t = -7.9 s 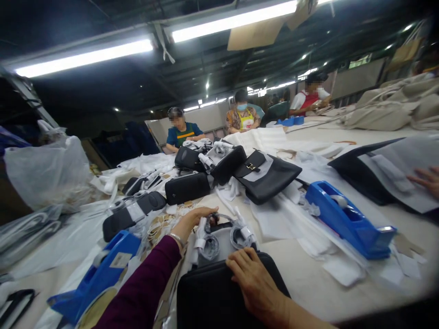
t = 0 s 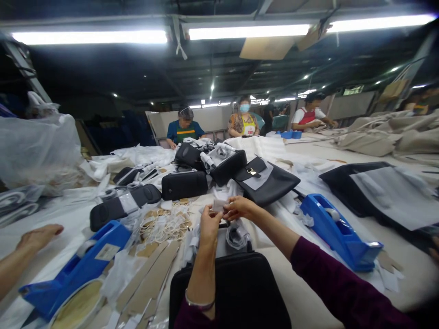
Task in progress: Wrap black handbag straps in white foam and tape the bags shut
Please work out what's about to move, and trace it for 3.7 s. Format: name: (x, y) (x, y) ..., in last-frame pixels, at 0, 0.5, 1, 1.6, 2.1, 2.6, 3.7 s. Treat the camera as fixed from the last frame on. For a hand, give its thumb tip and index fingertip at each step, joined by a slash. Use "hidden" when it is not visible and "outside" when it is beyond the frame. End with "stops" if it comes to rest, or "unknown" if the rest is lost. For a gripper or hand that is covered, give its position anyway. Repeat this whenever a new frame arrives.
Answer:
black handbag with foam-wrapped straps: (230, 288) (230, 288) (230, 288) (230, 288) (230, 288) (229, 295) (231, 299)
small white foam piece: (219, 207) (224, 205) (221, 213) (221, 213) (226, 216) (226, 220) (226, 195)
left hand: (223, 214)/(218, 207) (215, 208)/(213, 206) (219, 210)/(216, 205) (215, 206)/(212, 206) (223, 216)/(224, 218) (218, 219)/(224, 216) (218, 225)/(223, 224)
right hand: (223, 209)/(227, 206) (227, 207)/(228, 208) (231, 210)/(228, 210) (226, 217)/(226, 217) (226, 223)/(222, 217) (238, 225)/(232, 228) (228, 202)/(227, 198)

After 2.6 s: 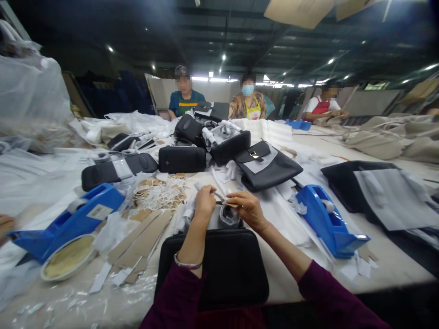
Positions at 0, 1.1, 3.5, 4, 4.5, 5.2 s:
black handbag with foam-wrapped straps: (214, 261) (215, 264) hidden (215, 226) (208, 250) (207, 255)
small white foam piece: (220, 196) (224, 173) hidden hidden hidden hidden
right hand: (232, 203)/(225, 205) (225, 180)/(224, 176) unknown

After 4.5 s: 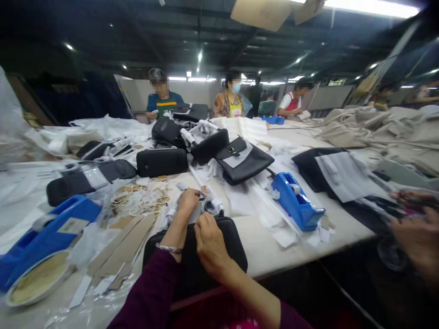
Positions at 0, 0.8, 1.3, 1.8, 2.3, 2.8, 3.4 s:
right hand: (195, 228)/(187, 232) (220, 229)/(221, 237) (287, 213)/(282, 211) (278, 200)/(278, 202) (275, 195)/(280, 200) (277, 196)/(276, 198) (278, 198)/(269, 200)

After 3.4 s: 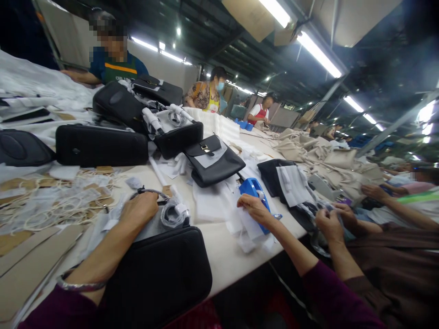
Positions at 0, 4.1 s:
long white foam strip: (250, 222) outside
left hand: (151, 201)/(156, 204) (145, 184)/(148, 185)
right hand: (247, 205)/(238, 207) outside

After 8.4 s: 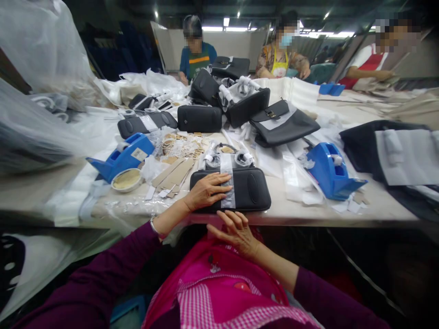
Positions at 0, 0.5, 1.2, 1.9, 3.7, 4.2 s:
long white foam strip: (227, 186) (228, 194) (228, 198) (225, 189) hidden hidden
left hand: (226, 197)/(234, 190) (227, 200)/(235, 189) (227, 199)/(235, 187) (220, 193)/(226, 182) unknown
right hand: (222, 233)/(212, 228) (223, 257)/(217, 257) (237, 248)/(227, 246) (227, 172)/(226, 175) (353, 166)/(354, 164) (362, 188)/(360, 192)

